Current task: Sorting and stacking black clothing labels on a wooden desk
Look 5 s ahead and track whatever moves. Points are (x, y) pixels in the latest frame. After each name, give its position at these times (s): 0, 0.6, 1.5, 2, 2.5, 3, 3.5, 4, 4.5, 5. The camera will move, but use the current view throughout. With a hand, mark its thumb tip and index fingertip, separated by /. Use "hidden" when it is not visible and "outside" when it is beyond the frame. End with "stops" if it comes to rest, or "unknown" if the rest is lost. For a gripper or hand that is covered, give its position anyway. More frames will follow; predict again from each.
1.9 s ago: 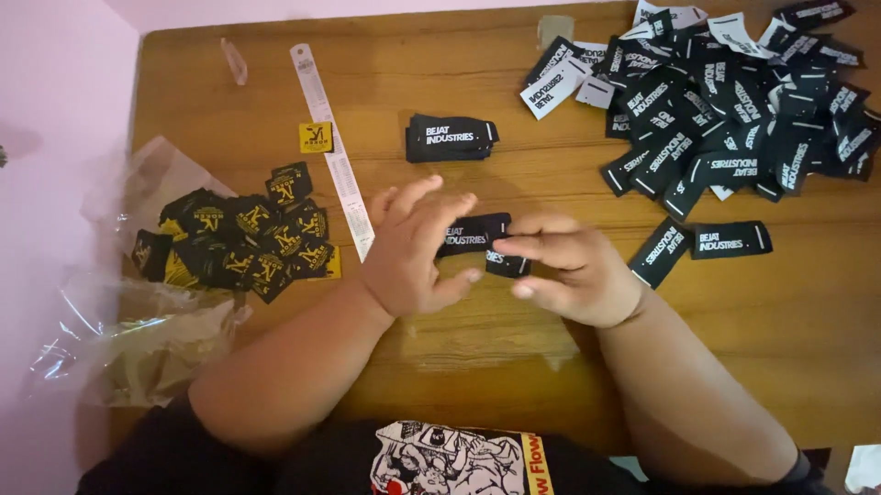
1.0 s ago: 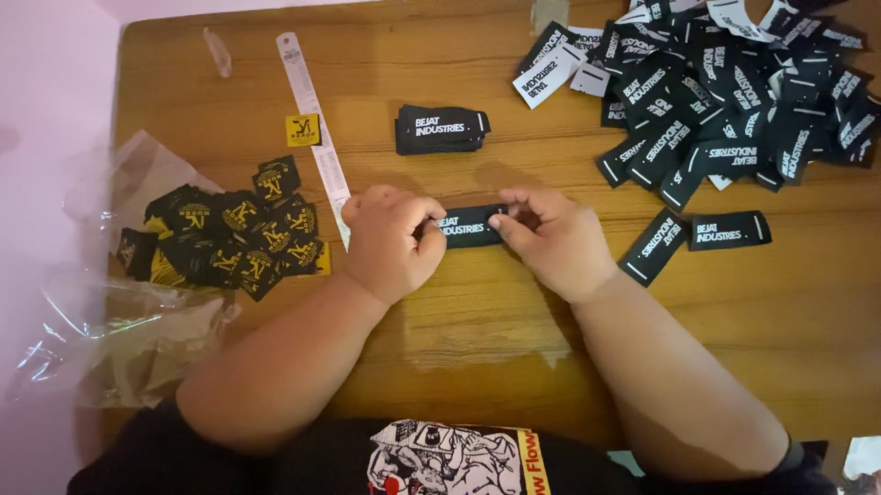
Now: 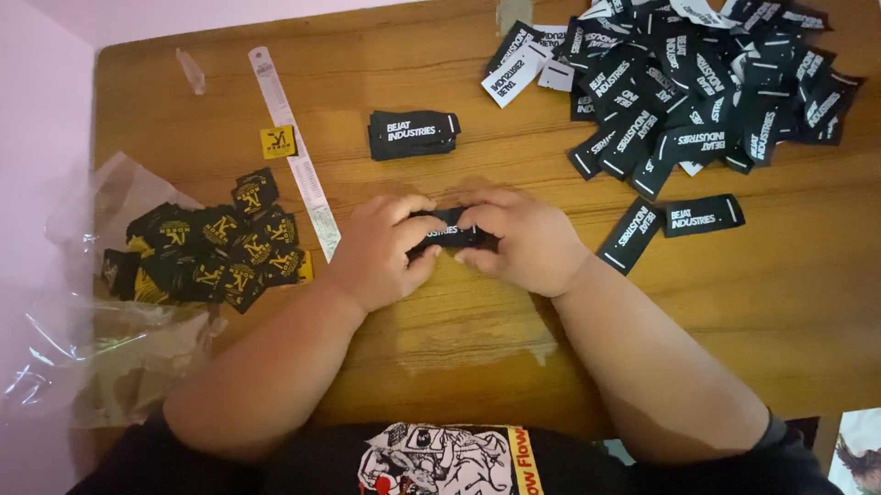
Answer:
stack of black labels: (447, 231) (442, 231) (448, 242) (447, 243) (448, 252) (441, 299) (440, 266) (452, 284) (447, 233) (447, 228)
left hand: (436, 249)/(440, 226) (432, 246)/(425, 206) (435, 253)/(433, 221) (436, 253)/(437, 226) (430, 283)/(428, 245) (456, 304)/(482, 287) (463, 281)/(473, 270) (457, 320)/(467, 303) (433, 241)/(439, 212) (432, 241)/(433, 219)
right hand: (459, 252)/(457, 219) (458, 239)/(458, 225) (470, 258)/(467, 226) (471, 247)/(461, 225) (474, 252)/(466, 226) (455, 290)/(427, 254) (454, 312)/(425, 217) (453, 289)/(435, 262) (470, 238)/(462, 215) (474, 225)/(464, 210)

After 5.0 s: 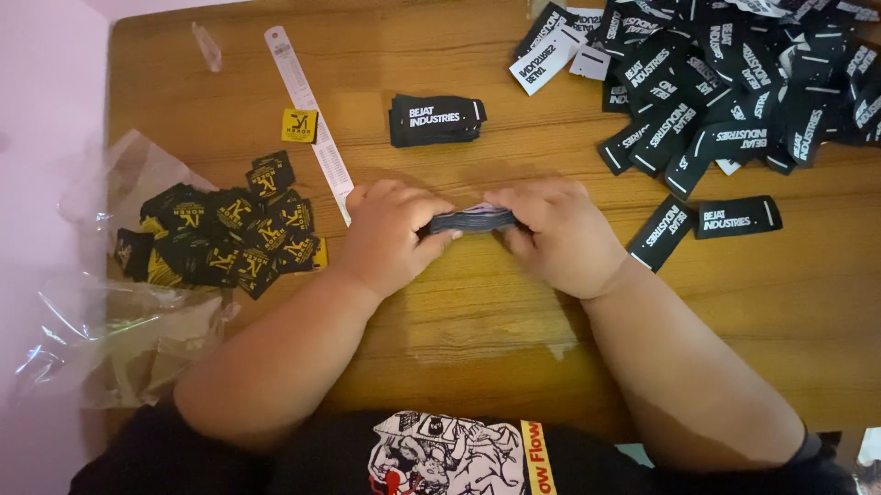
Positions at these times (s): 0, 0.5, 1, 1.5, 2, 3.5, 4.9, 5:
black Bejat Industries label: (625, 146) (625, 146) (625, 146) (625, 146) (625, 141) (468, 240) hidden hidden
left hand: (452, 233)/(454, 210) (448, 228)/(446, 197) (445, 224)/(453, 181) (465, 246)/(469, 207) (460, 245)/(460, 186) (473, 273)/(464, 222) (487, 297)/(467, 200) (485, 291)/(465, 198)
right hand: (497, 218)/(488, 202) (502, 211)/(495, 184) (479, 263)/(472, 189) (492, 257)/(492, 184) (608, 158)/(614, 150) (491, 237)/(494, 219) (474, 294)/(472, 207) (476, 288)/(472, 209)

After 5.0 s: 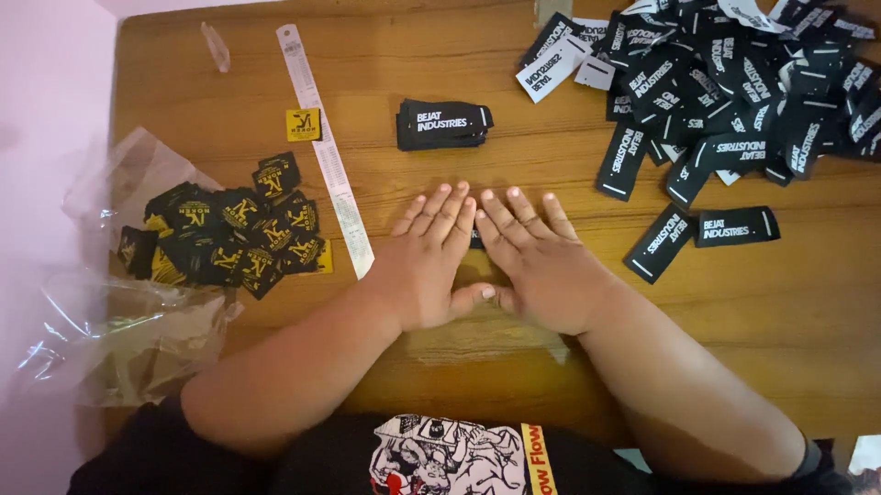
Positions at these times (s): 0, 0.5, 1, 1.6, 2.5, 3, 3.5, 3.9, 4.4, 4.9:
black Bejat Industries label: (621, 161) (622, 159) (514, 206) (481, 221) (475, 226) (473, 229) (470, 230) (470, 230) (470, 230) hidden
black Bejat Industries label: (687, 177) (687, 177) (687, 177) (687, 177) (687, 177) (687, 177) (602, 168) (541, 162) (500, 207) (475, 225)
left hand: (489, 294)/(470, 202) (477, 256)/(460, 185) (486, 264)/(459, 181) (449, 225)/(468, 231) (424, 257)/(471, 207) (467, 250)/(477, 201) (464, 255)/(464, 186) (465, 253)/(465, 184) (472, 255)/(462, 186) (462, 238)/(475, 219)
right hand: (479, 291)/(476, 213) (601, 185)/(625, 171) (537, 204)/(531, 195) (513, 229)/(506, 225) (490, 252)/(485, 235) (484, 262)/(485, 192) (597, 195)/(618, 154) (549, 198)/(579, 158) (518, 219)/(519, 199) (494, 235)/(492, 202)

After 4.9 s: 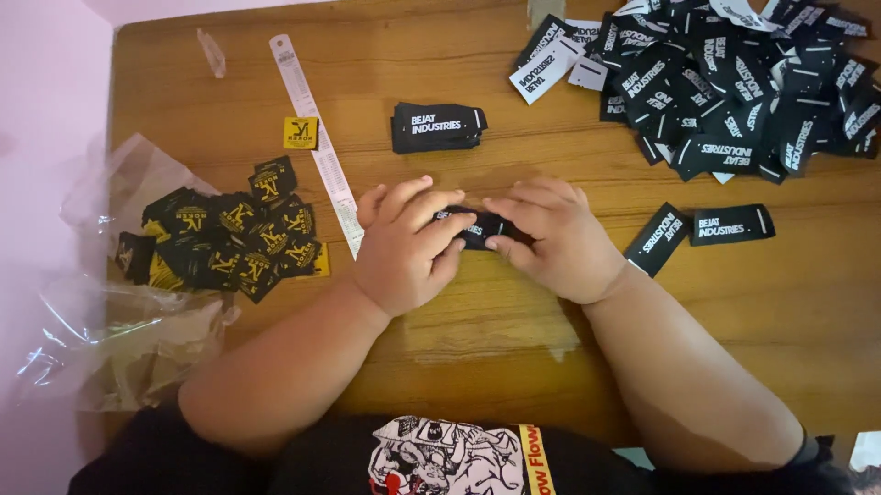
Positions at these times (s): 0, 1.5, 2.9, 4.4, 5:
black Bejat Industries label: (658, 241) (660, 229) (465, 225) stops
left hand: (458, 240)/(471, 220) (461, 254)/(464, 209) (461, 251)/(456, 194) (462, 246)/(464, 206) (455, 241)/(441, 192)
right hand: (490, 236)/(488, 204) (523, 245)/(562, 190) (493, 246)/(489, 228) (502, 245)/(501, 241) (500, 246)/(500, 234)

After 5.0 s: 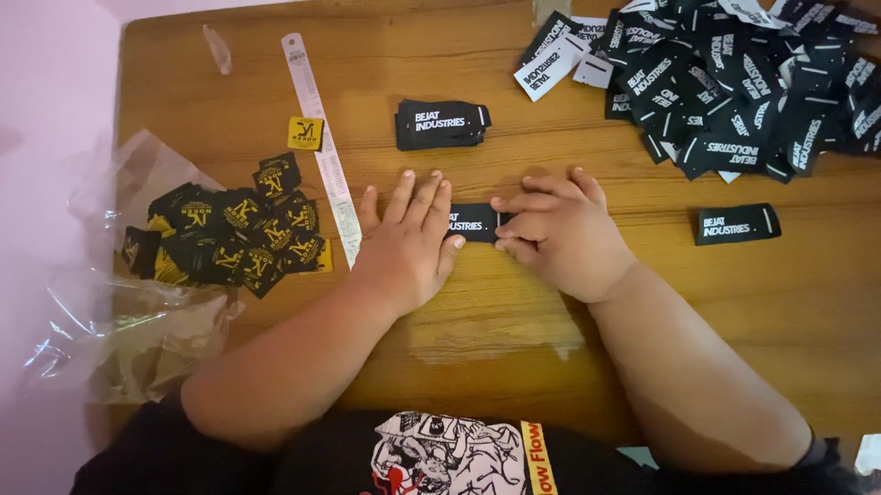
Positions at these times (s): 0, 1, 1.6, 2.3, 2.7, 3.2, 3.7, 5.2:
black Bejat Industries label: (735, 224) (603, 179) (505, 255) (464, 221) (493, 276) (471, 234) (467, 221) (471, 220)
black Bejat Industries label: (727, 154) (727, 154) (727, 154) (727, 154) (727, 154) (727, 154) (727, 154) (589, 220)
left hand: (458, 238)/(444, 189) (465, 238)/(444, 176) (490, 296)/(488, 223) (439, 217)/(456, 213) (458, 280)/(483, 294) (444, 231)/(453, 227) (436, 214)/(441, 203) (473, 257)/(471, 208)
right hand: (503, 244)/(503, 231) (630, 181)/(647, 158) (502, 274)/(530, 265) (504, 240)/(494, 216) (482, 271)/(474, 221) (519, 225)/(487, 220) (515, 231)/(495, 206) (588, 187)/(599, 186)

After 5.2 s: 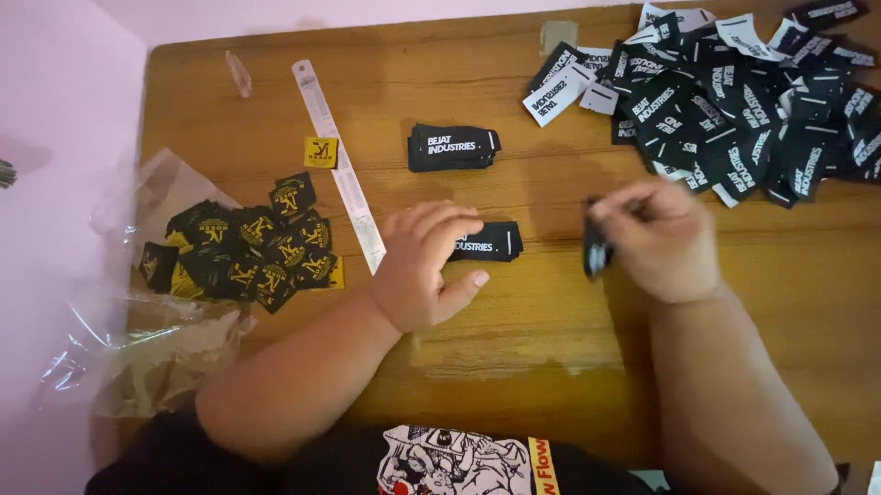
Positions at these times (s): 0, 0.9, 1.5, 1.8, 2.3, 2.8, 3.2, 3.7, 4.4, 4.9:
black Bejat Industries label: (596, 241) (514, 276) (482, 236) (478, 240) (483, 242) (477, 243) (477, 243) (477, 243) (477, 243) hidden
black label with white back: hidden hidden hidden hidden hidden hidden (703, 164) (718, 138) (527, 244) (487, 257)
left hand: (482, 275)/(480, 228) (516, 339)/(496, 277) (456, 232)/(457, 226) (449, 229)/(450, 223) (487, 287)/(479, 217) (478, 269)/(474, 214) (481, 273)/(478, 220) (480, 269)/(479, 228) (488, 285)/(485, 238) (479, 267)/(480, 227)
right hand: (595, 208)/(605, 207) (520, 275)/(527, 258) (517, 252)/(509, 239) (504, 268)/(501, 254) (499, 283)/(490, 248) (671, 164)/(676, 148) (687, 158)/(688, 150) (749, 138)/(732, 194) (541, 261)/(540, 232) (496, 279)/(494, 230)

